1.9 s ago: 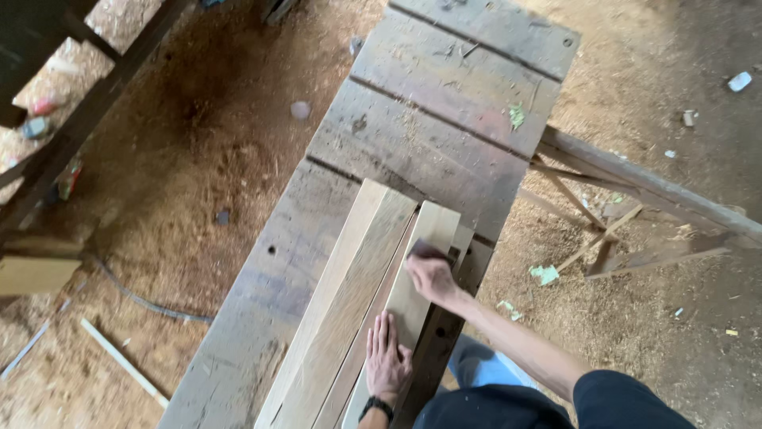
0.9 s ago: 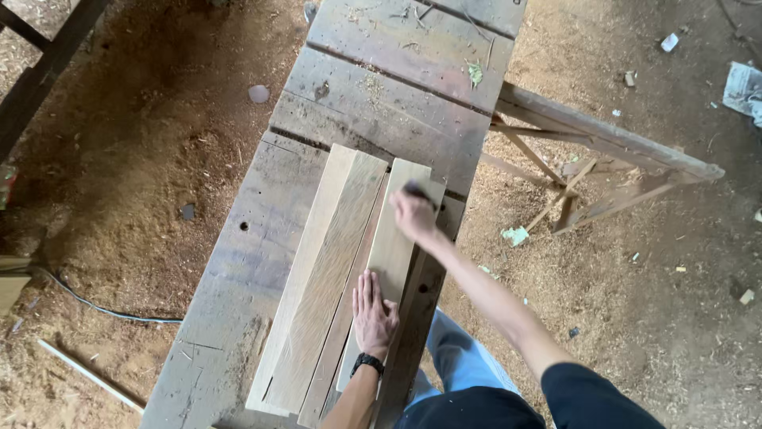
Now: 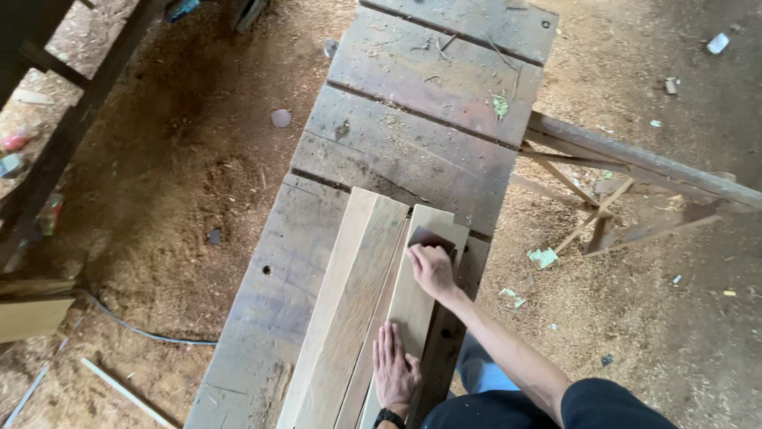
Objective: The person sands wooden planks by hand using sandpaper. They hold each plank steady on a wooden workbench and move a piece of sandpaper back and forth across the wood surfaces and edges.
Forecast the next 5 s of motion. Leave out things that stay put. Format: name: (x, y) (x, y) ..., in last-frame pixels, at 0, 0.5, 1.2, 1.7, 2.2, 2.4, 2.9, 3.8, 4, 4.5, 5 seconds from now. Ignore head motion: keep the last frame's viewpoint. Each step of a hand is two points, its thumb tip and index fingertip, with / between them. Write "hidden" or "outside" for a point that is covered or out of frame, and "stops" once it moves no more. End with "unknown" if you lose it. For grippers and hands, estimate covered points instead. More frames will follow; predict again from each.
dark brown sandpaper piece: (431, 244) (431, 251) (447, 237) (452, 195) (443, 195) (442, 177) (439, 211) (440, 245) (417, 309) (434, 170) (420, 126)
pale smooth wooden plank: (405, 322) (407, 328) (421, 304) (426, 301) (423, 300) (421, 298) (424, 296) (423, 271) (421, 248) (432, 234) (433, 224)
left hand: (407, 356)/(391, 324) (410, 354)/(395, 325) (418, 341)/(404, 313) (421, 344)/(406, 314) (420, 343)/(405, 313) (421, 343)/(404, 313) (425, 339)/(408, 309) (410, 353)/(396, 334) (412, 343)/(395, 322) (426, 317)/(412, 305) (428, 300)/(419, 290)
right hand: (408, 252)/(413, 256) (405, 256)/(410, 259) (421, 245)/(425, 250) (426, 199)/(433, 205) (421, 205)/(426, 215) (419, 182)/(423, 187) (431, 220)/(437, 219) (430, 255)/(424, 267) (408, 323)/(410, 325) (419, 180)/(424, 181) (413, 145)/(422, 142)

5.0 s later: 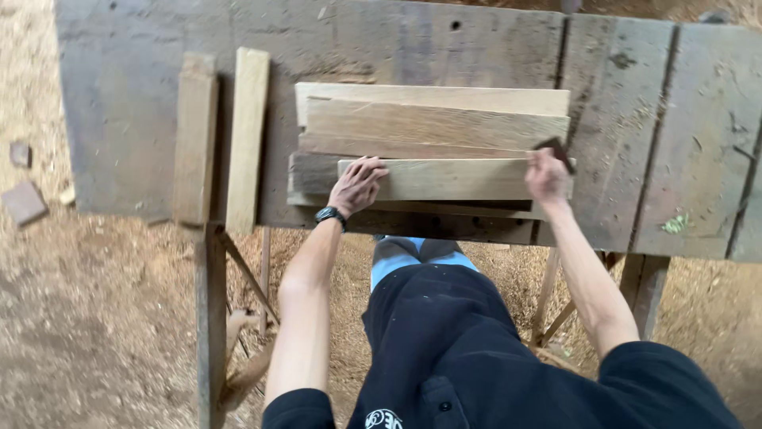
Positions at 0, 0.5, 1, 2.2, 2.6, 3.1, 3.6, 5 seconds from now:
dark brown sandpaper piece: (552, 155) (469, 149) (508, 141) (458, 144) (456, 146) (529, 170) (451, 115) (402, 85)
pale smooth wooden plank: (452, 179) (465, 167) (440, 153) (402, 134) (391, 124) (468, 152) (478, 147) (488, 138)
left hand: (374, 183)/(384, 172) (377, 163)/(383, 151) (412, 157)/(378, 151) (381, 112)/(343, 105) (326, 75)/(285, 86) (390, 109)/(354, 111) (373, 118)/(356, 108) (381, 114)/(359, 100)
right hand: (531, 150)/(533, 159) (442, 145)/(450, 147) (500, 163)/(500, 158) (450, 167)/(449, 161) (447, 171)/(446, 167) (520, 195)/(515, 189) (443, 137)/(447, 136) (393, 105)/(397, 104)

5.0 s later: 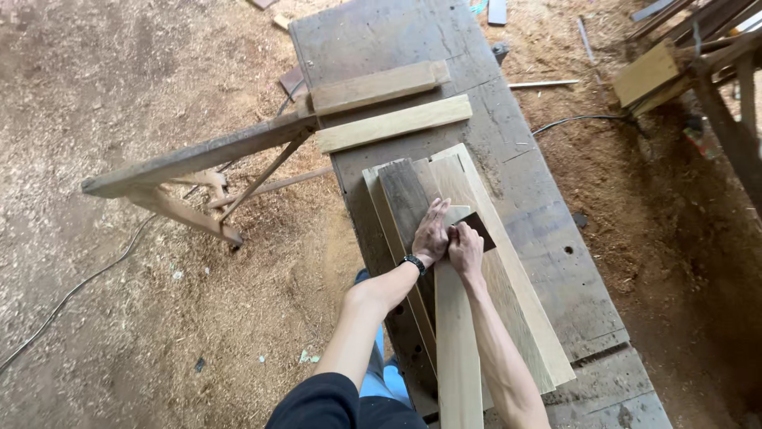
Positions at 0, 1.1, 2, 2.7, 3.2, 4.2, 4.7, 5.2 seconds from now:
dark brown sandpaper piece: (473, 232) (475, 228) (484, 337) (498, 315) (481, 309) (497, 374) (488, 212) (493, 313)
pale smooth wooden plank: (457, 327) (459, 327) (461, 324) (461, 325) (465, 323) (464, 327) (470, 314) (472, 326)
left hand: (443, 223)/(447, 200) (443, 225)/(451, 205) (444, 227)/(454, 209) (446, 225)/(456, 209) (446, 226)/(455, 207) (449, 227)/(459, 212) (452, 222)/(460, 205) (458, 225)/(468, 213)
right hand: (452, 230)/(455, 234) (455, 225)/(456, 224) (462, 337)/(465, 340) (480, 312)/(481, 313) (460, 310)/(461, 309) (476, 379)/(478, 373) (467, 210)/(469, 211) (471, 317)/(471, 320)

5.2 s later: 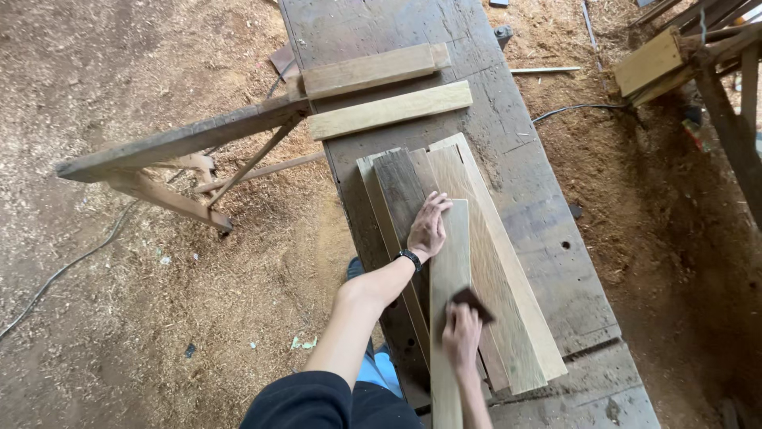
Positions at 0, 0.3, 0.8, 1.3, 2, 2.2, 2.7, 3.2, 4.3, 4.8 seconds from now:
dark brown sandpaper piece: (472, 306) (476, 360) (478, 207) (480, 303) (478, 225) (475, 198) (472, 350) (474, 269) (485, 337) (468, 200)
right hand: (450, 310)/(450, 313) (450, 360)/(452, 361) (457, 200)/(461, 203) (459, 305)/(461, 308) (456, 222)/(460, 225) (457, 193)/(460, 195) (449, 356)/(450, 355) (453, 270)/(455, 271) (459, 333)/(463, 340) (446, 196)/(450, 200)

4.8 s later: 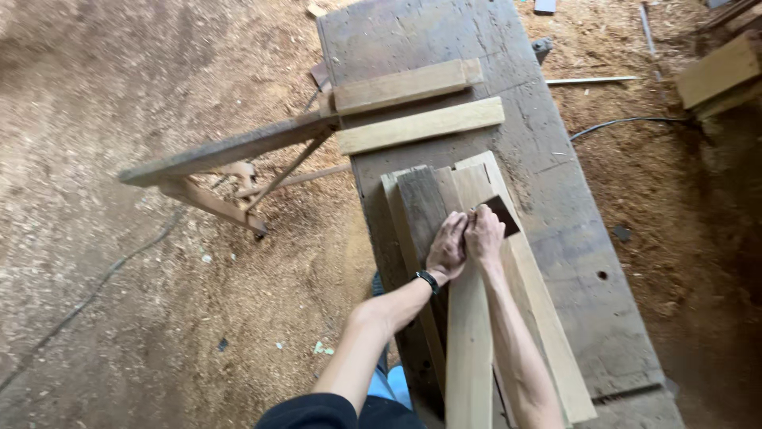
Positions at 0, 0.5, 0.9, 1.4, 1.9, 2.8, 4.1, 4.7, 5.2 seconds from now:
dark brown sandpaper piece: (497, 219) (494, 387) (503, 287) (509, 284) (514, 401) (509, 313) (521, 308) (527, 308) (523, 239)
pale smooth wooden plank: (470, 336) (471, 356) (469, 344) (471, 348) (478, 359) (486, 358) (494, 358) (501, 343) (500, 348)
left hand: (465, 237)/(467, 215) (462, 246)/(468, 225) (458, 241)/(464, 218) (464, 241)/(471, 221) (468, 247)/(474, 226) (476, 251)/(483, 229) (490, 247)/(498, 225) (489, 251)/(499, 227) (491, 253)/(492, 230)
right hand: (474, 213)/(478, 218) (469, 379)/(474, 381) (483, 276)/(486, 281) (497, 278)/(499, 282) (490, 395)/(494, 395) (488, 314)/(489, 317) (498, 300)/(500, 303) (506, 303)/(508, 306) (501, 238)/(504, 243)

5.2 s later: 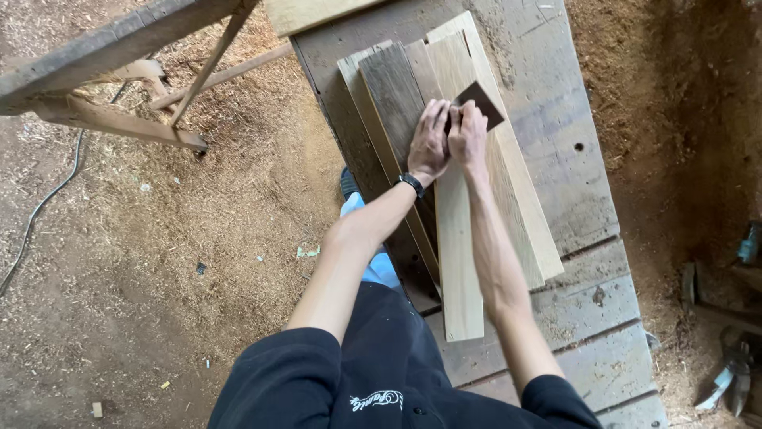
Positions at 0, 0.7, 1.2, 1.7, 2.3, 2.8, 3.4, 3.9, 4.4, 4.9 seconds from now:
dark brown sandpaper piece: (479, 107) (467, 232) (472, 117) (449, 207) (444, 174) (451, 92) (444, 181) (448, 137) (445, 140) (452, 204)
pale smooth wooden plank: (457, 222) (451, 213) (452, 217) (450, 214) (451, 190) (454, 196) (452, 214) (451, 215) (453, 232) (452, 234)
left hand: (445, 128)/(445, 101) (433, 121)/(441, 94) (428, 126)/(432, 97) (454, 170)/(463, 158) (458, 195)/(457, 165) (461, 112)/(460, 84) (454, 200)/(461, 176) (461, 161)/(471, 137) (458, 158)/(463, 134) (466, 224)/(472, 199)
right hand: (455, 109)/(459, 114) (446, 230)/(449, 234) (446, 125)/(449, 128) (435, 226)/(436, 223) (463, 217)/(483, 205) (467, 219)/(485, 208) (466, 235)/(482, 223) (464, 233)/(479, 219) (466, 244)/(481, 230) (461, 246)/(479, 230)

